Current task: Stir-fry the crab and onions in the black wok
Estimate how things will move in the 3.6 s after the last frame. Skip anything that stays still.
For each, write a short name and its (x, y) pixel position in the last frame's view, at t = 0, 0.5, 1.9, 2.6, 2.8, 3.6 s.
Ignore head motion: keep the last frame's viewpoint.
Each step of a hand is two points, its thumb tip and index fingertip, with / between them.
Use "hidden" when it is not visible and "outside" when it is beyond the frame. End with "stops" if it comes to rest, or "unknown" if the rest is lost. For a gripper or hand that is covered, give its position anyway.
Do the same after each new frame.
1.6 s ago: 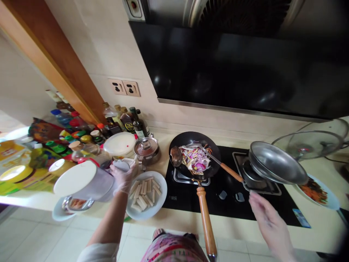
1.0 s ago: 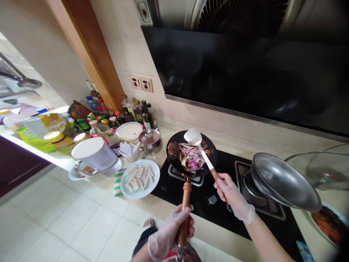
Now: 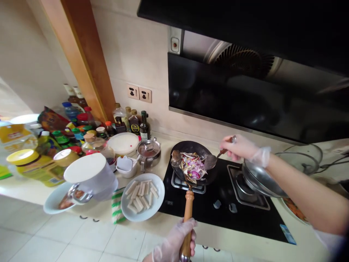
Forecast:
metal spatula with wooden handle: (219, 154) (222, 174) (229, 165) (222, 169) (226, 163) (228, 157)
right hand: (222, 147)/(223, 151) (230, 165)/(229, 169) (240, 176)/(234, 174) (228, 172)/(221, 174) (233, 170)/(225, 170) (234, 153)/(232, 153)

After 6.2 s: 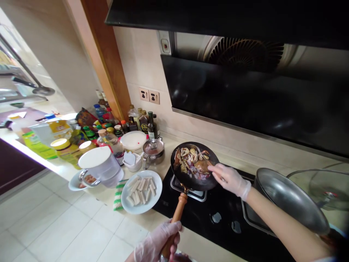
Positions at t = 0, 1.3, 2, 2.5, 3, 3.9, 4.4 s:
metal spatula with wooden handle: (214, 173) (231, 170) (216, 161) (201, 176) (212, 202) (226, 161) (230, 163)
left hand: (182, 220)/(179, 228) (181, 227)/(178, 243) (177, 231)/(174, 238) (177, 231)/(174, 236) (177, 231)/(172, 245) (179, 230)/(176, 237) (178, 231)/(177, 238)
right hand: (215, 173)/(208, 170) (244, 169)/(244, 168) (224, 158)/(224, 160) (215, 194)/(207, 193) (228, 224)/(217, 218) (237, 154)/(238, 155) (247, 161)/(248, 161)

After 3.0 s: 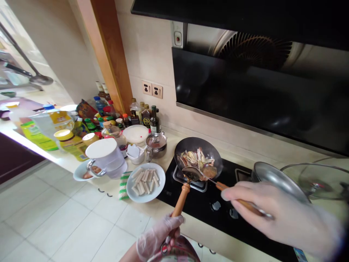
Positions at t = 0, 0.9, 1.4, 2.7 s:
metal spatula with wooden handle: (221, 186) (228, 154) (232, 157) (216, 167)
right hand: (236, 204)/(226, 199) (238, 148)/(239, 149) (248, 154)/(249, 154) (234, 169)/(231, 168)

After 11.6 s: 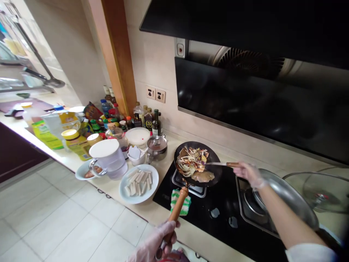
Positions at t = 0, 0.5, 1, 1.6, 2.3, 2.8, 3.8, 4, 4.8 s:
metal spatula with wooden handle: (222, 164) (229, 169) (234, 175) (214, 192) (226, 163) (222, 157) (215, 183) (236, 166) (228, 167)
left hand: (176, 218)/(178, 226) (185, 198)/(186, 197) (186, 194)/(187, 193) (173, 218)/(176, 225) (172, 218)/(172, 224) (170, 217)/(174, 226) (170, 217)/(172, 225) stops
right hand: (234, 162)/(234, 163) (247, 171)/(244, 169) (256, 179)/(252, 177) (227, 211)/(215, 205) (234, 158)/(234, 160) (236, 169)/(230, 165) (233, 200)/(223, 200) (249, 172)/(245, 168) (245, 169)/(246, 168)

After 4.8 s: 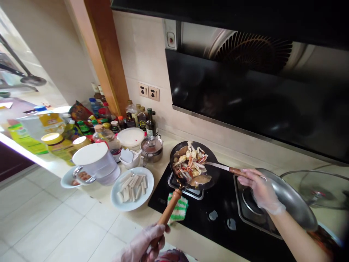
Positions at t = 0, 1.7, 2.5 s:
metal spatula with wooden handle: (227, 168) (232, 161) (224, 164)
right hand: (245, 171)/(245, 170) (242, 169)/(239, 166) (247, 165)/(246, 166)

